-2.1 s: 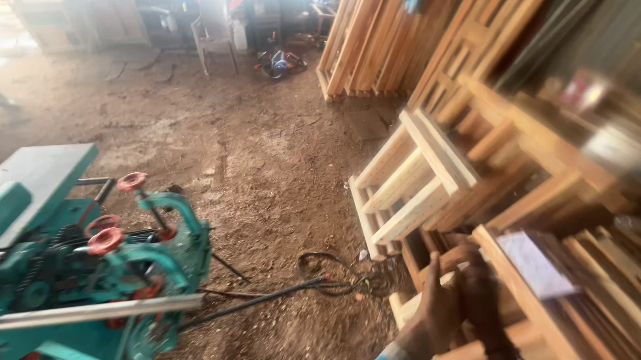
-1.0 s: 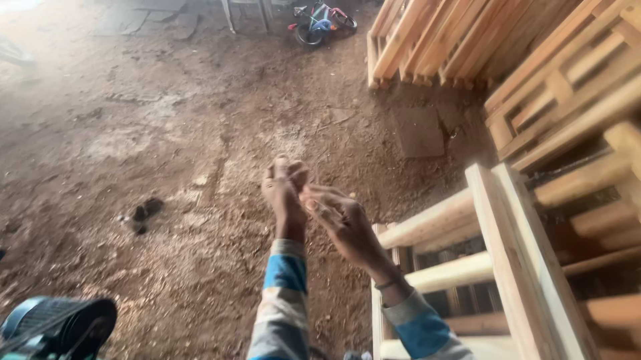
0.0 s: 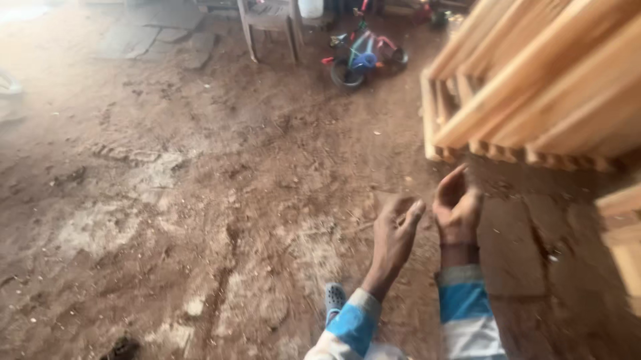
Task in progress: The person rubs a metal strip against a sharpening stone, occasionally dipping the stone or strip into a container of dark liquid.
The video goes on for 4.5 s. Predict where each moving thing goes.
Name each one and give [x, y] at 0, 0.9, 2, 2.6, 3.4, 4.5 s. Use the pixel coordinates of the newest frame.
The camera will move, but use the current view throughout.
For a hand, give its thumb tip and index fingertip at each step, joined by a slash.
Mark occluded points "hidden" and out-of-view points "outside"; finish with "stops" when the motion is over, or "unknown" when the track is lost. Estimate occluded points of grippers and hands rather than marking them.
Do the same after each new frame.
left hand: [422, 205]/[418, 192] [450, 195]/[468, 205] [530, 141]/[557, 171] [601, 115]/[603, 116] outside outside
right hand: [441, 167]/[414, 156] [437, 231]/[452, 205] [615, 163]/[588, 134] [604, 93]/[597, 94] outside outside

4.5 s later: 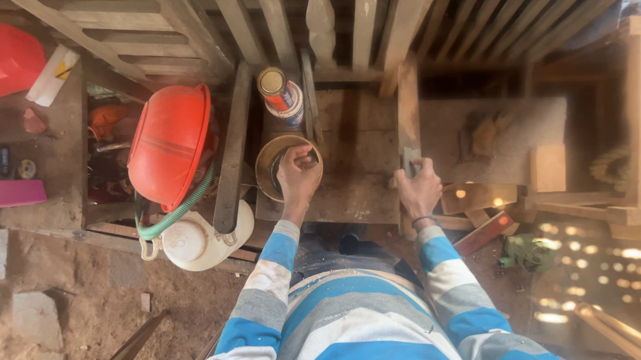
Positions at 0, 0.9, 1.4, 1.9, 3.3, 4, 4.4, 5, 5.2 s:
flat grey rectangular sharpening stone: [412, 161] [287, 162] [275, 162] [267, 154] [258, 153] [257, 136] [212, 141] [215, 138] [216, 137]
left hand: [317, 163]/[310, 147] [311, 140]/[305, 132] [304, 145]/[301, 138] [289, 144]/[285, 137] [245, 124]/[269, 115] [259, 125]/[266, 120] [254, 121]/[268, 109] [257, 117]/[269, 112] [257, 116]/[269, 111]
right hand: [400, 169]/[416, 160] [313, 159]/[315, 138] [297, 165]/[302, 153] [294, 159]/[307, 139] [297, 168]/[295, 151] [307, 167]/[296, 141] [235, 175]/[228, 131] [225, 169]/[224, 125] [226, 168]/[226, 123]

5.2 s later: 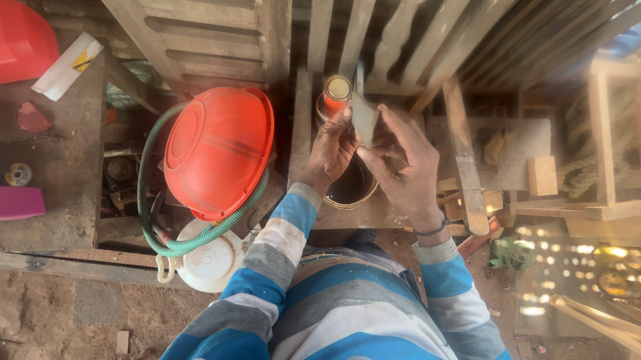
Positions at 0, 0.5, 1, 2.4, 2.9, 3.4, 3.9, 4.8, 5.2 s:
flat grey rectangular sharpening stone: [364, 121] [367, 119] [369, 119] [389, 115] [379, 111] [360, 79] [362, 80] [364, 86] [347, 87]
left hand: [348, 109]/[356, 106] [350, 109]/[358, 109] [352, 111]/[359, 107] [334, 102]/[354, 102] [351, 88]/[351, 88] [344, 54]/[351, 69] [345, 54]/[347, 66] [346, 54]/[347, 64] [316, 61]/[334, 61]
right hand: [361, 152]/[382, 107] [364, 152]/[388, 102] [366, 150]/[387, 101] [392, 139]/[426, 112] [392, 134]/[404, 138] [372, 106]/[376, 100] [376, 111]/[380, 105] [379, 114]/[384, 108] [373, 115]/[376, 102]

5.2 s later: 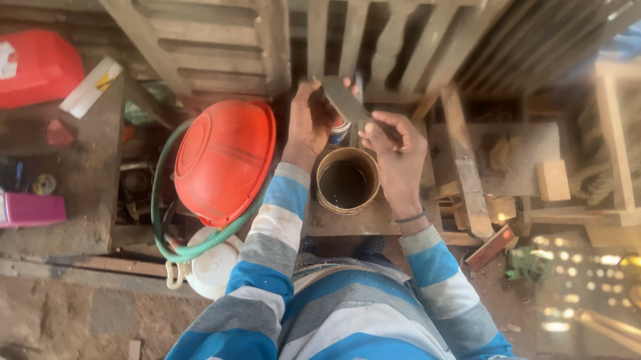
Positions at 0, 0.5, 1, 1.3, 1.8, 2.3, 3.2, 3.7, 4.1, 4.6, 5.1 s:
flat grey rectangular sharpening stone: [347, 103] [290, 108] [276, 110] [281, 105] [338, 116] [387, 124] [402, 119] [398, 126] [398, 126] [394, 125] [389, 122]
left hand: [318, 80]/[335, 79] [268, 103]/[267, 88] [254, 112]/[243, 90] [258, 109]/[250, 87] [302, 113]/[303, 90] [355, 108]/[349, 106] [394, 114]/[385, 93] [408, 111]/[396, 98] [406, 113]/[393, 95] [402, 112]/[389, 94] [397, 109]/[384, 93]
right hand: [372, 127]/[374, 115] [322, 121]/[322, 112] [309, 119]/[309, 110] [318, 113]/[320, 105] [379, 130]/[380, 123] [424, 130]/[423, 122] [418, 155]/[417, 128] [407, 162]/[394, 148] [404, 161]/[395, 148] [401, 160]/[391, 147] [398, 155]/[386, 143]

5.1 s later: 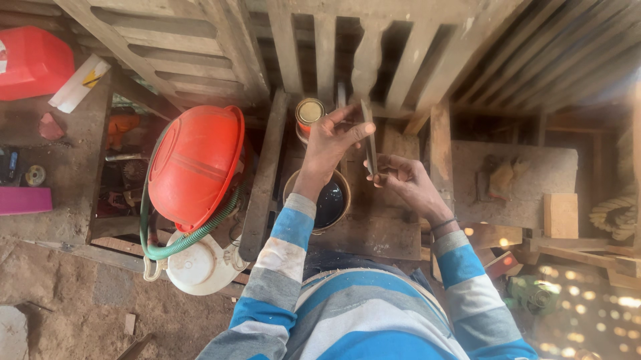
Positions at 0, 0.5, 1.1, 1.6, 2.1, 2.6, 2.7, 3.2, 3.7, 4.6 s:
flat grey rectangular sharpening stone: [369, 139] [359, 139] [342, 131] [289, 113] [275, 112] [280, 110] [279, 109] [276, 107] [281, 111] [285, 107]
left hand: [372, 127]/[366, 105] [358, 121]/[347, 108] [319, 106]/[322, 106] [251, 95]/[258, 85] [233, 93]/[237, 85] [245, 87]/[240, 84] [244, 86]/[241, 83] [242, 84]/[243, 82] [247, 83]/[246, 96] [245, 90]/[254, 91]
right hand: [376, 175]/[367, 159] [378, 171]/[363, 161] [364, 158]/[361, 141] [305, 145]/[307, 109] [293, 143]/[293, 117] [302, 123]/[297, 127] [304, 120]/[297, 126] [308, 114]/[301, 134] [313, 109]/[305, 129] [308, 132]/[313, 96]

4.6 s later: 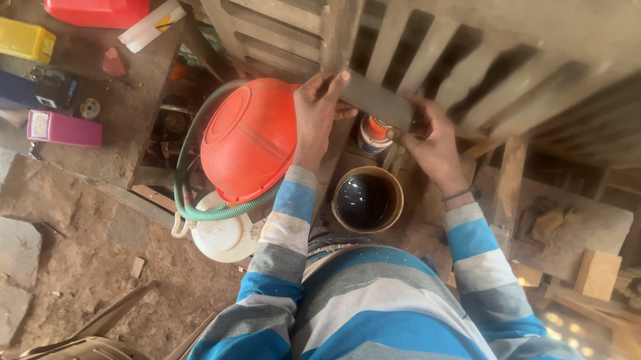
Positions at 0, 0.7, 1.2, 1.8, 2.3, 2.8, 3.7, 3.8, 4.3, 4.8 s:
flat grey rectangular sharpening stone: [377, 101] [370, 102] [375, 101] [418, 106] [437, 126] [450, 131] [434, 139] [433, 138] [442, 137] [446, 138]
left hand: [344, 73]/[348, 74] [335, 75]/[342, 68] [337, 76]/[347, 67] [383, 90]/[394, 74] [421, 99]/[424, 84] [436, 106]/[433, 92] [412, 107]/[414, 109] [411, 108]/[412, 108] [422, 104]/[421, 103] [425, 107]/[425, 100]
right hand: [391, 133]/[407, 96] [388, 133]/[396, 102] [393, 131]/[404, 100] [438, 139]/[450, 96] [451, 158]/[439, 133] [469, 151]/[434, 149] [465, 149]/[443, 161] [465, 150]/[444, 159] [470, 151]/[446, 159] [470, 156]/[451, 154]

